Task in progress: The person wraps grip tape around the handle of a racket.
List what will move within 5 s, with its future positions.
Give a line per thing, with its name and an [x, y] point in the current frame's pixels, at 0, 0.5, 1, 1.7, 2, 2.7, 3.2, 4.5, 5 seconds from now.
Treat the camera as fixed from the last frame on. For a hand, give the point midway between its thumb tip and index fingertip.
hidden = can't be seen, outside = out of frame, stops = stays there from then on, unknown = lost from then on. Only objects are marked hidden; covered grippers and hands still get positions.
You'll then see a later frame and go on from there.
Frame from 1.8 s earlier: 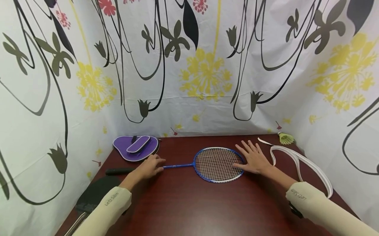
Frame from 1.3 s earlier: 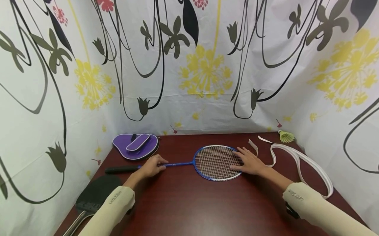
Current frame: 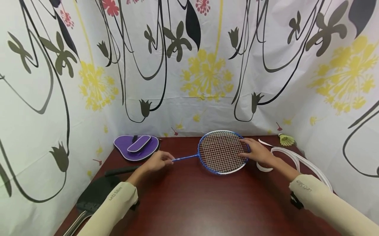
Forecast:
blue and white badminton racket: [197, 155] [200, 134] [201, 111] [203, 90] [201, 87] [194, 83] [196, 84] [192, 90] [193, 90]
left hand: [177, 161] [181, 148] [187, 133] [200, 120] [201, 121] [202, 137] [205, 138] [203, 143] [204, 143]
right hand: [243, 147] [243, 121] [220, 116] [199, 112] [198, 109] [195, 106] [216, 110] [251, 147] [237, 151]

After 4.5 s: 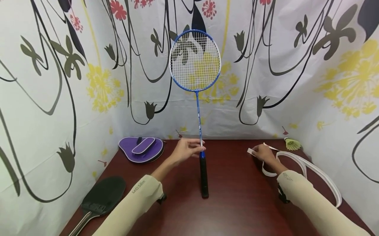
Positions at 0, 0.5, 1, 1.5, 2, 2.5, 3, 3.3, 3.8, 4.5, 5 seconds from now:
white grip tape strip: [308, 165] [309, 165] [307, 166] [290, 172] [288, 173] [287, 173] [287, 172] [287, 171] [287, 172] [287, 177] [287, 179]
left hand: [208, 146] [209, 146] [210, 144] [210, 143] [210, 143] [210, 143] [209, 143] [208, 143] [208, 143] [202, 152] [204, 155]
right hand: [256, 151] [241, 155] [229, 150] [217, 154] [210, 155] [209, 154] [208, 154] [208, 155] [207, 155] [205, 155] [204, 154]

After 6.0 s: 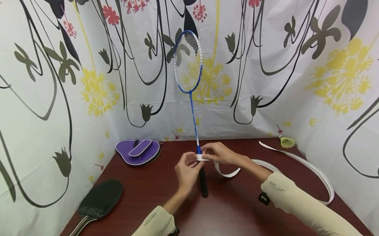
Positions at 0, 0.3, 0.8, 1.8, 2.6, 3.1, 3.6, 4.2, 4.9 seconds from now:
blue and white badminton racket: [191, 94] [192, 92] [188, 91] [195, 91] [196, 91] [194, 91] [180, 95] [184, 93] [191, 90]
white grip tape strip: [278, 170] [277, 170] [278, 170] [271, 171] [273, 172] [272, 172] [280, 179] [283, 181] [286, 182]

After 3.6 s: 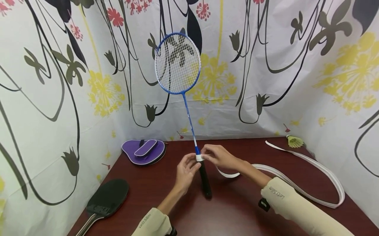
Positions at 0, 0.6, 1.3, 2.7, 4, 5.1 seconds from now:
blue and white badminton racket: [184, 94] [188, 93] [195, 90] [182, 93] [171, 96] [165, 103]
white grip tape strip: [287, 180] [290, 182] [294, 184] [293, 185] [294, 188] [295, 188]

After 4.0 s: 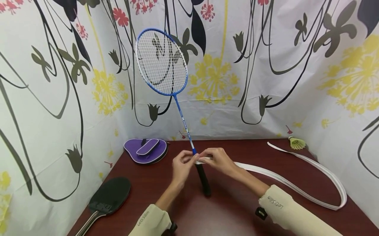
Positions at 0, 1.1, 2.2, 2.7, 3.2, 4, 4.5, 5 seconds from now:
blue and white badminton racket: [175, 96] [169, 103] [170, 102] [167, 104] [169, 101] [166, 103] stops
white grip tape strip: [296, 189] [298, 190] [299, 191] [301, 193] [304, 195] [306, 196] stops

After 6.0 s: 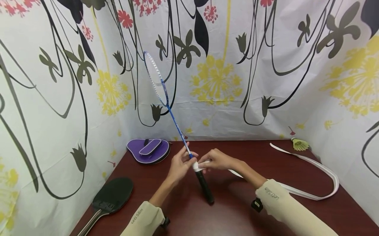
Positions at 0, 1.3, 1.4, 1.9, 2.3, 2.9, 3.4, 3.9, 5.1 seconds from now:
blue and white badminton racket: [168, 107] [171, 101] [171, 101] [177, 100] [172, 102] [171, 103] [164, 104] [169, 103] [172, 101]
white grip tape strip: [310, 196] [309, 194] [309, 194] [308, 193] [308, 193] [304, 190] [304, 189] [304, 189] [300, 188]

